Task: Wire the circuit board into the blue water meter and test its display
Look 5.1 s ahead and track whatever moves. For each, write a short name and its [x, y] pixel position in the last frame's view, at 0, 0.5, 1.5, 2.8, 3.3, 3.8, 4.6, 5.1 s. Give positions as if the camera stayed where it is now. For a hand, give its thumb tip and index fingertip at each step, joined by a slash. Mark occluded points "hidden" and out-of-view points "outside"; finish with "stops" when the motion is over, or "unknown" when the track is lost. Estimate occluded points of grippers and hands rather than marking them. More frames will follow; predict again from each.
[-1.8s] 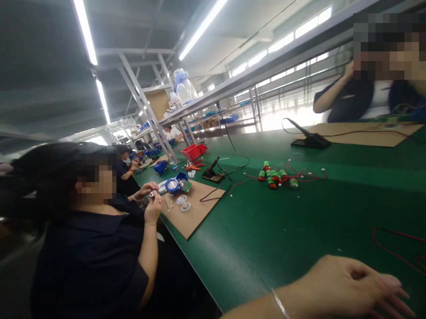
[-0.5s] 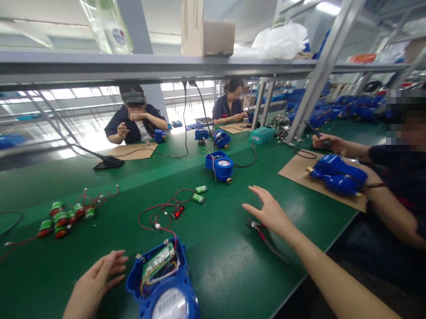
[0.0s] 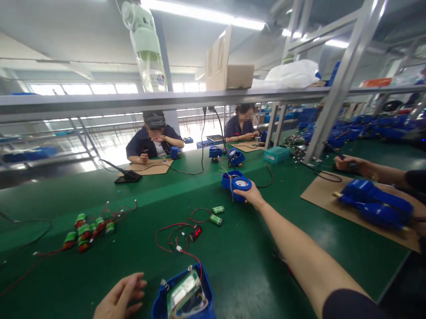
blue water meter with loose wires: [237, 185] [245, 208] [281, 305] [290, 300] stops
bunch of thin colored meter wires: [231, 185] [237, 208] [257, 290] [279, 274] [301, 289] [330, 318] outside outside
right hand: [234, 190]/[244, 178] [243, 218]/[256, 201] outside/[308, 284] [279, 281]/[278, 282] [298, 314]/outside outside/[340, 315] outside [368, 297]/outside

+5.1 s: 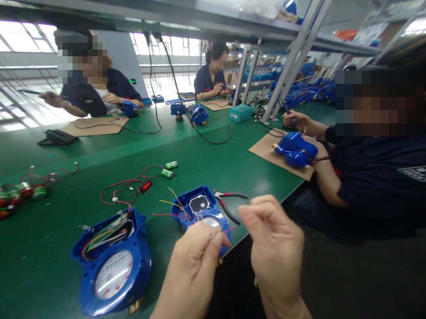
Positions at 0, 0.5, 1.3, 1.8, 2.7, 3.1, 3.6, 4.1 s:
bunch of thin colored meter wires: [222, 231] [217, 227] [219, 233] [214, 226] [218, 225] [219, 238] [218, 235] [218, 235]
left hand: [220, 232]/[228, 252] [219, 231]/[234, 243] [211, 229]/[221, 246] [218, 233]/[232, 241] [212, 229]/[219, 248] [209, 228]/[216, 246] [212, 232]/[218, 250] [211, 231]/[216, 252]
right hand: [245, 203]/[245, 217] [220, 225]/[220, 234] [242, 215]/[241, 222] [214, 226]/[212, 235] [222, 219]/[221, 225] [252, 198]/[252, 202] [221, 216]/[224, 222] [215, 234]/[220, 236]

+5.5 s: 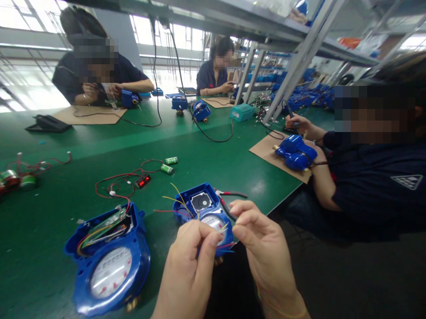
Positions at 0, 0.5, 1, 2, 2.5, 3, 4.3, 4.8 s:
left hand: [213, 230]/[217, 251] [216, 235]/[220, 255] [216, 236]/[219, 256] [215, 237]/[218, 257] [213, 236]/[216, 257] [214, 237]/[217, 257] [217, 238]/[218, 260] unknown
right hand: [233, 223]/[238, 226] [226, 236]/[230, 237] [226, 232]/[231, 237] [240, 225]/[239, 230] [240, 216]/[242, 225] [228, 229]/[233, 236] [229, 232]/[229, 237] [229, 214]/[232, 194]

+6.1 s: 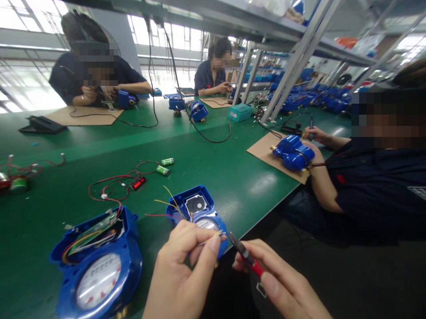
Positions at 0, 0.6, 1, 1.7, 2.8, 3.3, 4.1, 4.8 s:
red and black cutting pliers: hidden hidden [241, 259] [240, 260] hidden hidden hidden [223, 264]
left hand: [216, 236]/[223, 253] [216, 238]/[222, 257] [217, 240]/[221, 260] [219, 240]/[224, 262] [217, 238]/[219, 263] [216, 239]/[215, 266] [213, 238]/[221, 257] [214, 238]/[219, 258]
right hand: [255, 269]/[232, 247] [254, 267]/[229, 253] [257, 270]/[239, 278] [256, 270]/[245, 290] [269, 266]/[241, 241] outside/[222, 270] [252, 276]/[230, 255] [249, 273]/[229, 266]

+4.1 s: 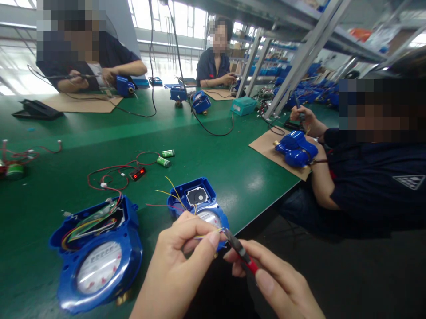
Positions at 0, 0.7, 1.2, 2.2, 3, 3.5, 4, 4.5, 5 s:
red and black cutting pliers: [244, 255] [243, 256] [243, 255] [244, 256] [240, 258] [240, 257] [240, 256] [257, 276] [247, 299]
left hand: [217, 229]/[224, 248] [218, 230]/[222, 250] [219, 229]/[222, 248] [214, 229]/[215, 249] [215, 234]/[218, 254] [213, 233]/[218, 253] [214, 231]/[216, 254] [215, 232]/[220, 250] [213, 230]/[219, 251]
right hand: [255, 268]/[233, 247] [252, 265]/[232, 258] [251, 265]/[233, 262] [254, 264]/[234, 257] [248, 267]/[229, 258] [249, 265]/[230, 262] [247, 263]/[231, 269] [270, 302]/[235, 255] outside/[230, 269]

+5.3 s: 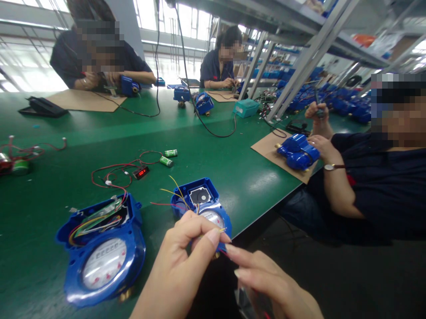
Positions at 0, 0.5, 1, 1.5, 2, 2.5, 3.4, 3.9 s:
red and black cutting pliers: [249, 277] [245, 255] [244, 255] [244, 255] [244, 257] [242, 258] [243, 256] [245, 246]
left hand: [217, 226]/[223, 248] [217, 226]/[224, 247] [219, 226]/[224, 250] [218, 225]/[223, 249] [217, 225]/[222, 249] [217, 229]/[222, 253] [215, 232]/[219, 258] [210, 224]/[218, 241]

